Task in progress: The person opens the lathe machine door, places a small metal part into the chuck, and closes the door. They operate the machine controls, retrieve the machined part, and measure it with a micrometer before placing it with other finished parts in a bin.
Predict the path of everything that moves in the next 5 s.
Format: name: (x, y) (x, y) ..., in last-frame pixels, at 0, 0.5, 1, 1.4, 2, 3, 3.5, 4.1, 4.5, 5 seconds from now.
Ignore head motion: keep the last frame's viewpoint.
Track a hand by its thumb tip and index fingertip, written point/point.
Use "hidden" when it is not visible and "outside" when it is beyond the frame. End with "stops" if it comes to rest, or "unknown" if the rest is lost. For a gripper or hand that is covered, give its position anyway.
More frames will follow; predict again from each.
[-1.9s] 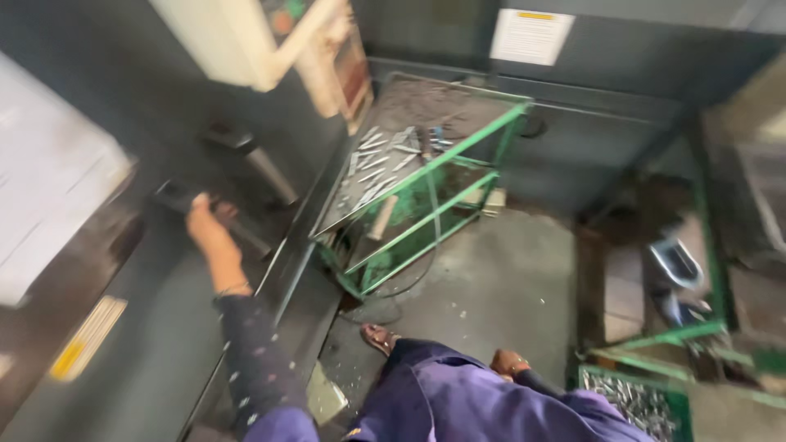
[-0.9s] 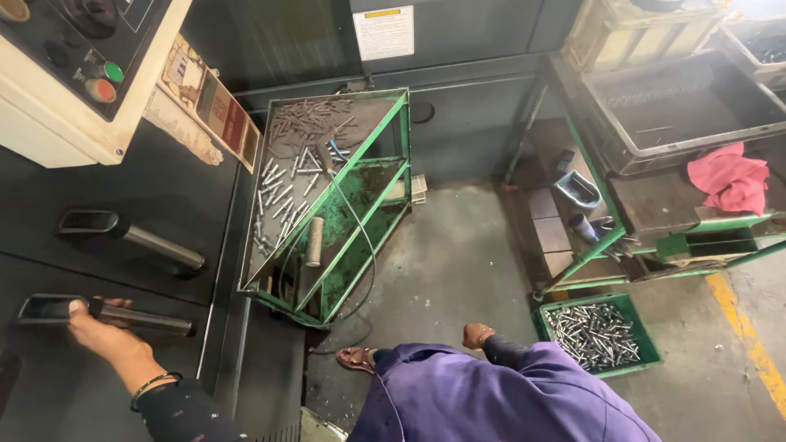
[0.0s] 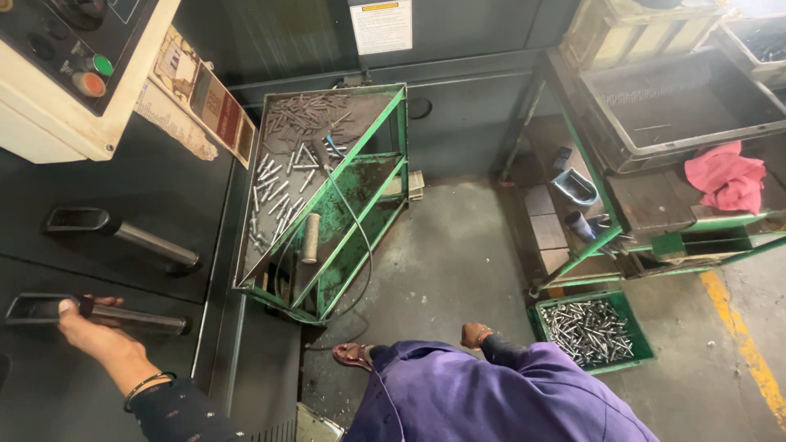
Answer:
left hand: (60, 303)/(76, 295) (59, 296)/(75, 291) (65, 286)/(80, 283) (68, 284)/(84, 280) (72, 280)/(86, 275) (82, 287)/(100, 283) stops
right hand: (458, 343)/(461, 340) (456, 343)/(460, 339) (459, 332)/(462, 329) (462, 327)/(466, 326) (467, 323)/(469, 320) (464, 324)/(468, 320) (463, 317)/(467, 308) (462, 320)/(463, 307) (462, 328)/(465, 325) (462, 328)/(465, 326)

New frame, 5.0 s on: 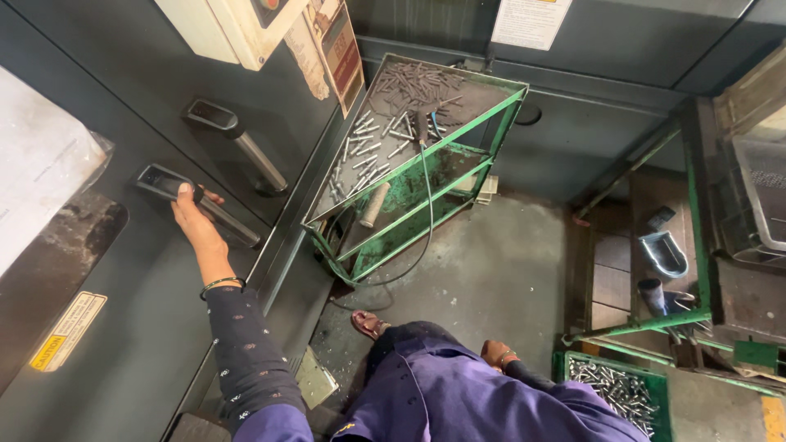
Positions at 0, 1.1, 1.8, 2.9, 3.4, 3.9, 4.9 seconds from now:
sliding lathe door with wet window: (597, 25) (597, 25) (597, 25) (597, 25) (597, 25) (597, 25) outside
small dark metal blank: hidden hidden hidden hidden (535, 118) (566, 88) (684, 9)
left hand: (183, 187)/(196, 188) (177, 193)/(191, 194) (173, 201)/(182, 199) (446, 162)/(451, 167) unknown
right hand: (476, 357)/(479, 356) (488, 365)/(491, 367) (486, 365)/(487, 363) (542, 178)/(545, 174) (528, 116)/(529, 113) (561, 87)/(561, 88) (680, 6)/(675, 7)

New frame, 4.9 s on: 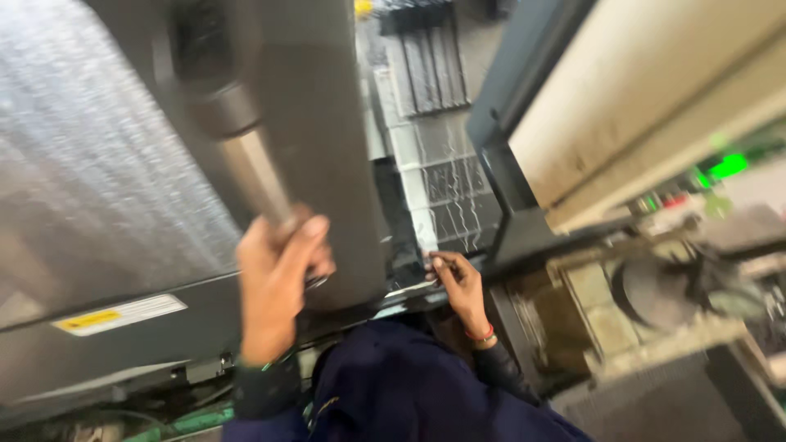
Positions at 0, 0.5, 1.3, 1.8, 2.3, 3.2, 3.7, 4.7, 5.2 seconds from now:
sliding lathe door with wet window: (160, 184) (27, 206) outside outside outside (59, 252) (170, 205) (314, 131) (264, 152)
small dark metal blank: (445, 262) (338, 92) (294, 46) (302, 48) (289, 48) hidden hidden hidden hidden
left hand: (317, 225)/(304, 231) (45, 239)/(46, 257) outside outside outside outside (248, 227)/(236, 229) (482, 199)/(473, 195) (395, 272)/(366, 255)
right hand: (437, 263)/(431, 255) (334, 91)/(331, 90) (304, 52)/(296, 45) (300, 47)/(316, 37) (301, 85)/(294, 49) (508, 228)/(517, 205) (620, 243)/(652, 221) (447, 304)/(441, 292) (441, 347)/(436, 333)

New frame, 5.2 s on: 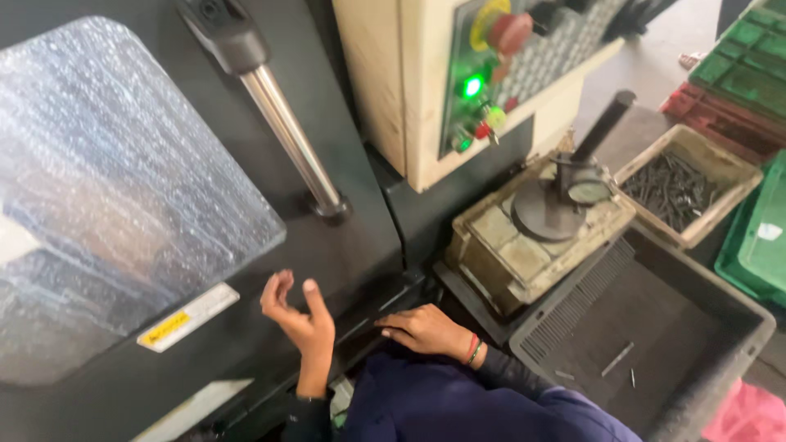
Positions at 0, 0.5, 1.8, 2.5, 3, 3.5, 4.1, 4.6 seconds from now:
left hand: (310, 282)/(275, 277) outside outside outside outside unknown
right hand: (386, 336)/(378, 325) outside outside outside outside outside outside outside

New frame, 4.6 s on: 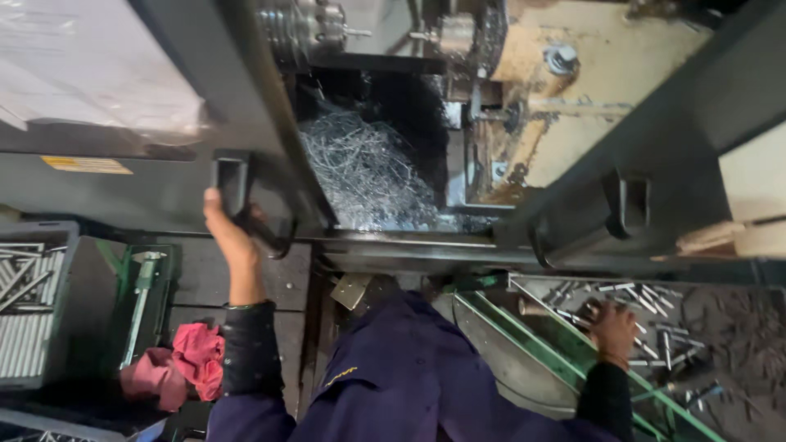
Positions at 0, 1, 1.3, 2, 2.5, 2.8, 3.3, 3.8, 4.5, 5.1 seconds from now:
sliding lathe door with paper sheets: (111, 110) (83, 92) (83, 92) (83, 92) (83, 92) (83, 92) (86, 109) (218, 121) (383, 105) (383, 115)
shiny machined metal pin: (357, 33) (368, 49) (411, 164) (165, 200) (170, 198) (169, 198) (157, 187) (252, 171) (455, 182) (442, 189)
shiny metal pin: hidden (535, 325) (481, 288) (369, 39) (366, 37) (359, 37) (355, 39) (355, 39) hidden hidden
left hand: (208, 194)/(239, 197) (393, 66)/(395, 44) (421, 163)/(407, 168) (178, 194)/(182, 200) (187, 187)/(181, 195) (187, 186)/(182, 196) (175, 190)/(168, 184) (276, 174)/(266, 159) (467, 185)/(464, 178) (446, 192)/(443, 183)
right hand: (592, 302)/(602, 294) (535, 321)/(536, 319) (481, 293)/(484, 285) (380, 36)/(375, 36) (356, 39)/(359, 33) (356, 42)/(358, 37) (417, 132)/(414, 107) outside (670, 355)/(747, 398) (671, 373)/(730, 400)

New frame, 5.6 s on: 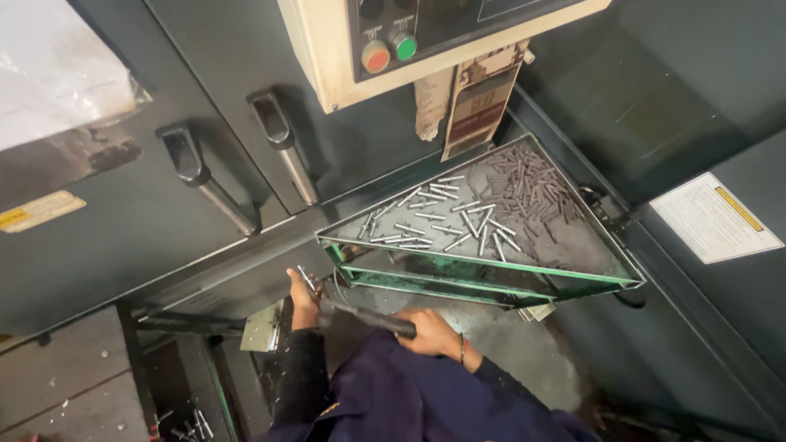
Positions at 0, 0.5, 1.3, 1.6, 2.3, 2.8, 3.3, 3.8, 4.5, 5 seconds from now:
shiny machined metal pin: (306, 279) (316, 289) (332, 292) (333, 286) (337, 289) (330, 290) (330, 306) (282, 361) outside outside
air blow gun with hose: (387, 323) (382, 324) (401, 327) (403, 322) (408, 321) (413, 322) (446, 260) hidden hidden hidden
left hand: (283, 261)/(305, 264) (300, 270)/(319, 273) (323, 271)/(331, 266) (325, 270)/(333, 264) (328, 274)/(341, 270) (333, 278)/(333, 271) (332, 296)/(335, 296) (279, 354)/(294, 354) outside outside
right hand: (401, 336)/(390, 321) (395, 342)/(387, 319) (408, 343)/(404, 319) (415, 339)/(410, 319) (419, 337)/(415, 320) (420, 336)/(417, 316) (437, 270)/(450, 252) (422, 202)/(446, 182) outside outside

